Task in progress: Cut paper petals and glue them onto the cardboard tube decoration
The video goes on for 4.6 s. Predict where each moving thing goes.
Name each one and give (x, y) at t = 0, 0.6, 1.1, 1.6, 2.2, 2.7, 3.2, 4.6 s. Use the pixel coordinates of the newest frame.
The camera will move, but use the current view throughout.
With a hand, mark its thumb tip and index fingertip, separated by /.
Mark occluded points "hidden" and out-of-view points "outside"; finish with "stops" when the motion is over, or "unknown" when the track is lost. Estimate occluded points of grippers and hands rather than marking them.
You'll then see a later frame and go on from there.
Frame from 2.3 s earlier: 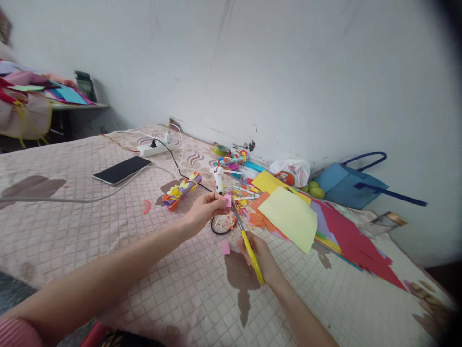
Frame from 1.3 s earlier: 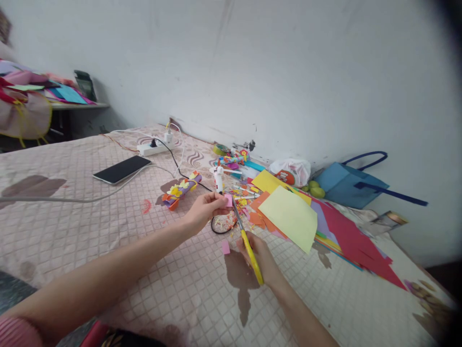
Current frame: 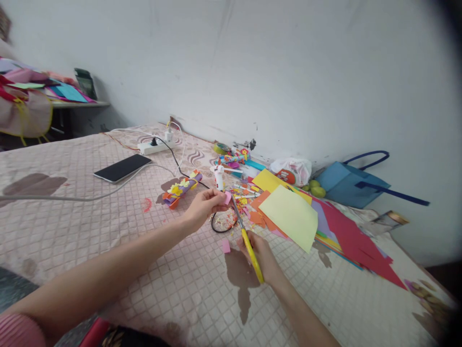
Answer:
yellow and red handled scissors: (244, 232) (244, 232) (245, 231) (245, 232) (247, 228) (265, 221) (264, 222) (245, 233)
small pink paper petal piece: (227, 198) (226, 197) (227, 198) (228, 199) (229, 201) (240, 231) (241, 227) (227, 203)
left hand: (228, 196)/(224, 199) (227, 196)/(222, 198) (228, 197)/(224, 200) (229, 197)/(224, 200) (231, 200)/(226, 203) (244, 230)/(237, 232) (242, 229)/(240, 230) (230, 202)/(226, 204)
right hand: (235, 239)/(241, 247) (236, 239)/(241, 248) (238, 235)/(246, 253) (236, 237)/(245, 251) (240, 234)/(246, 248) (245, 231)/(250, 230) (247, 228)/(247, 234) (239, 238)/(248, 252)

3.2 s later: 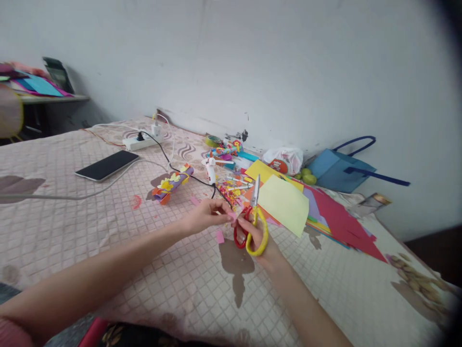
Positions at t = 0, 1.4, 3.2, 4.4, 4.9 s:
yellow and red handled scissors: (255, 211) (237, 223) stops
small pink paper petal piece: (232, 218) (217, 194) stops
left hand: (234, 220)/(232, 220) (221, 193)/(217, 196) stops
right hand: (239, 218)/(239, 224) (231, 228)/(240, 241) (231, 232)/(240, 242) (230, 230)/(235, 237) (230, 231)/(234, 238)

